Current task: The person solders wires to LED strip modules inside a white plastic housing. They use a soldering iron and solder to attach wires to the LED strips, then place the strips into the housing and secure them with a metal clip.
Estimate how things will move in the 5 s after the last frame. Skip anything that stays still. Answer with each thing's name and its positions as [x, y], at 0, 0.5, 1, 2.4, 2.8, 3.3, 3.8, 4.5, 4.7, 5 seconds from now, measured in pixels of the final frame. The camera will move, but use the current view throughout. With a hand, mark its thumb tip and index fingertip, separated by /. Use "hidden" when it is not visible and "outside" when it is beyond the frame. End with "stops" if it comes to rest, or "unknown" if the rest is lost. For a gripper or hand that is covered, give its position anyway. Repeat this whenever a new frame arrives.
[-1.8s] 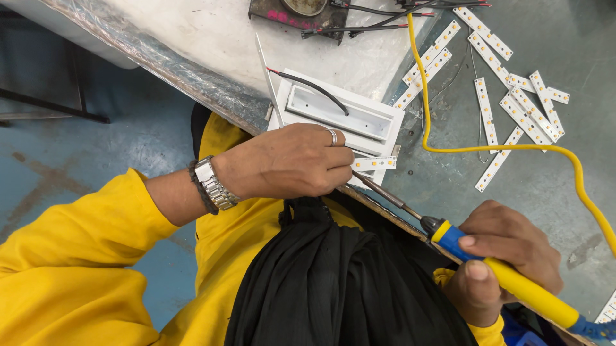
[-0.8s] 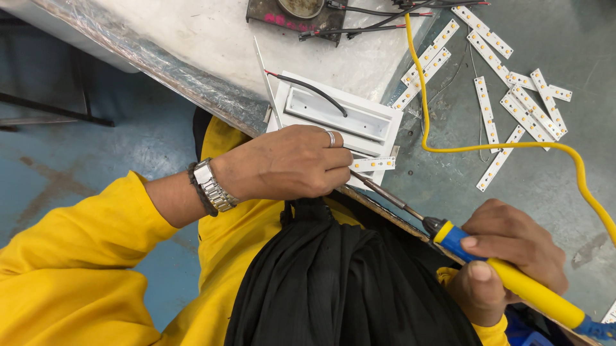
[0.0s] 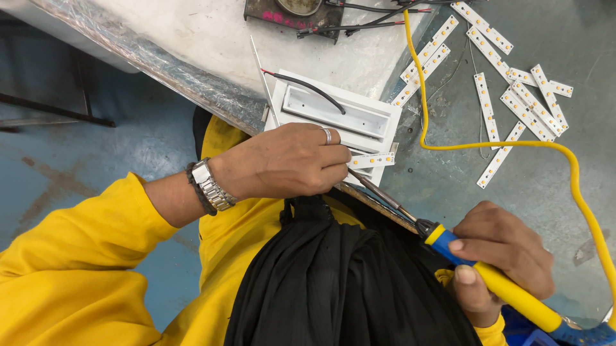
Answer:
yellow and blue soldering iron: [447, 244] [490, 235] [486, 223] [475, 238] [453, 248] [447, 246] [442, 248] [451, 242] [483, 225] [497, 219]
white LED strip: [368, 161] [367, 159] [369, 168] [372, 161] [373, 155] [373, 154] [372, 154] [375, 156] [375, 149] [377, 147]
left hand: [329, 172]/[323, 171] [323, 173]/[317, 169] [325, 179]/[325, 172] [333, 174]/[326, 171] [337, 176]/[326, 175] [338, 175]/[327, 174] [336, 176]/[325, 175] [334, 177]/[326, 174] [340, 171]/[332, 167] [346, 168]/[337, 164]
right hand: [461, 263]/[462, 243] [527, 253]/[520, 232] [525, 235]/[504, 221] [494, 262]/[486, 235] [470, 270]/[466, 246] [462, 269]/[456, 245] [456, 270]/[450, 249] [470, 263]/[465, 241] [505, 236]/[499, 216] [523, 226]/[515, 212]

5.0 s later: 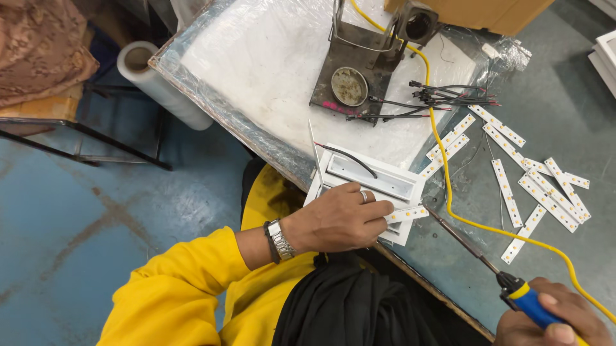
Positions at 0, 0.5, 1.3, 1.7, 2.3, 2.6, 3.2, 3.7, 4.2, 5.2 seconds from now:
yellow and blue soldering iron: [530, 304] [524, 327] [480, 313] [466, 325] [478, 323] [475, 315] [480, 306] [501, 306] [485, 297] [493, 305]
right hand: [560, 315]/[549, 299] outside/[538, 327] [504, 334]/[492, 308] outside/[475, 326] outside/[490, 324] [497, 343]/[488, 314] [500, 328]/[493, 303] [519, 322]/[513, 297] [503, 315]/[496, 291] [513, 327]/[509, 298]

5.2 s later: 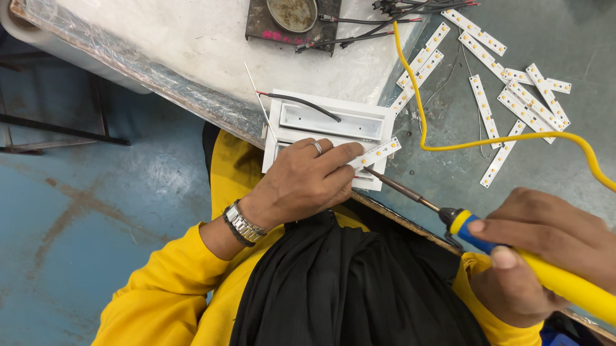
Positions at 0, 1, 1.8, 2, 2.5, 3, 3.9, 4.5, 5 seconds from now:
yellow and blue soldering iron: [473, 230] [504, 186] [492, 199] [560, 127] [470, 109] [445, 123] [433, 127] [456, 111] [436, 134]
white LED strip: [375, 155] [402, 127] [403, 153] [414, 142] [379, 169] [367, 173] [367, 153] [379, 146] [369, 159]
black wire with red lead: hidden [371, 158] [374, 148] [363, 149] [350, 173] hidden hidden hidden hidden
left hand: [349, 180]/[341, 176] [370, 165]/[367, 158] [380, 156]/[378, 147] [376, 157]/[375, 149] [353, 180]/[355, 172] [350, 180]/[346, 175] [346, 158]/[345, 153] [351, 152]/[351, 149] [344, 172]/[345, 167]
right hand: [493, 248]/[488, 220] [461, 212]/[481, 201] [408, 168]/[458, 198] [425, 140]/[513, 147] [398, 161]/[456, 124] [383, 174]/[434, 136] [375, 153]/[413, 143] [388, 149]/[433, 130] [373, 164]/[416, 150]

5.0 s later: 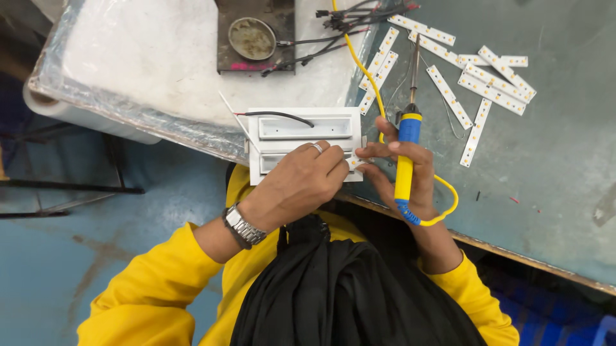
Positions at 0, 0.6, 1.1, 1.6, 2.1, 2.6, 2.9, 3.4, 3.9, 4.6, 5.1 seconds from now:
yellow and blue soldering iron: [410, 129] [401, 143] [400, 156] [401, 159] [400, 157] [398, 157] [399, 156] [399, 156] [399, 155] [417, 160] [526, 201]
white LED strip: [352, 163] [346, 173] [341, 177] [342, 176] [342, 178] [341, 178] [342, 177] [342, 176] [341, 175] [341, 174] [333, 182]
black wire with red lead: hidden hidden [315, 175] [312, 178] [309, 173] [307, 171] [308, 169] [310, 167] [309, 166] [309, 163] [301, 172]
left hand: [331, 179]/[331, 174] [328, 183]/[327, 176] [324, 180]/[320, 173] [325, 184]/[317, 181] [322, 186]/[315, 185] [321, 188]/[315, 185] [323, 186]/[317, 184] [323, 184]/[316, 180] [322, 182]/[315, 179] [324, 181]/[315, 177] [315, 190]/[311, 184]
right hand: [360, 168]/[393, 147] [350, 179]/[382, 161] [347, 185]/[380, 174] [351, 187]/[380, 176] [351, 188]/[380, 176] [353, 187]/[380, 176] [354, 186]/[381, 175] [354, 186]/[380, 176] [354, 185]/[380, 174] [373, 189]/[400, 179] [588, 227]/[544, 205]

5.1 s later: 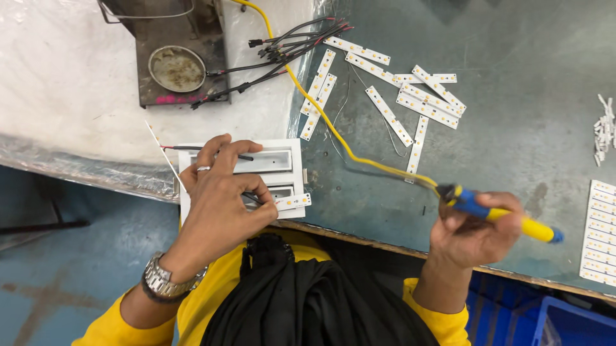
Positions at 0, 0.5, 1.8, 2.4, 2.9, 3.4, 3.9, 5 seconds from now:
yellow and blue soldering iron: [468, 201] [427, 199] [429, 198] [433, 194] [444, 189] [480, 179] [458, 190] [397, 216]
white LED strip: [288, 203] [292, 202] [294, 201] [295, 201] [295, 201] [297, 197] [303, 191] [298, 195]
black wire with red lead: [253, 197] [257, 198] [260, 196] [261, 195] [261, 195] [264, 190] [271, 183] [266, 188]
left hand: [269, 213]/[264, 208] [274, 214]/[268, 209] [274, 212]/[270, 208] [275, 211]/[270, 206] [276, 211]/[270, 206] [280, 207]/[272, 202] [286, 200]/[277, 197] [282, 205]/[273, 202]
right hand: [519, 222]/[483, 204] [445, 213]/[439, 194] [448, 209]/[438, 191] [458, 199]/[450, 189] [474, 192]/[460, 187] [505, 177]/[485, 171] [490, 191]/[467, 192] [427, 221]/[415, 209]

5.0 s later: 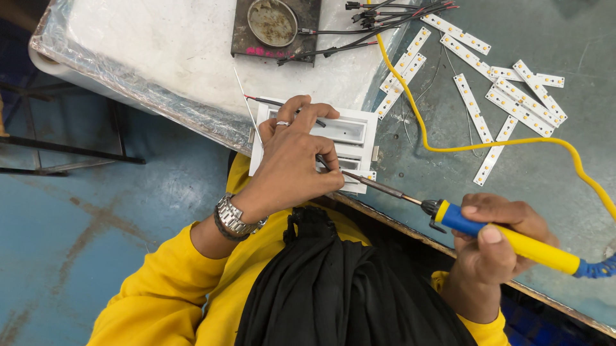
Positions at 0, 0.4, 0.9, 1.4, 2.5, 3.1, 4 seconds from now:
yellow and blue soldering iron: [456, 218] [458, 224] [448, 219] [434, 235] [438, 227] [462, 227] [445, 217]
black wire with red lead: [322, 162] [318, 162] [318, 163] [317, 165] stops
left hand: [335, 182]/[327, 178] [332, 183]/[323, 179] [329, 183]/[322, 180] [328, 185]/[320, 181] stops
right hand: [493, 230]/[479, 216] [492, 237]/[493, 226] [482, 231]/[468, 219] [454, 252]/[448, 234] [465, 240]/[451, 225] [505, 241]/[487, 227] [479, 228]/[459, 217]

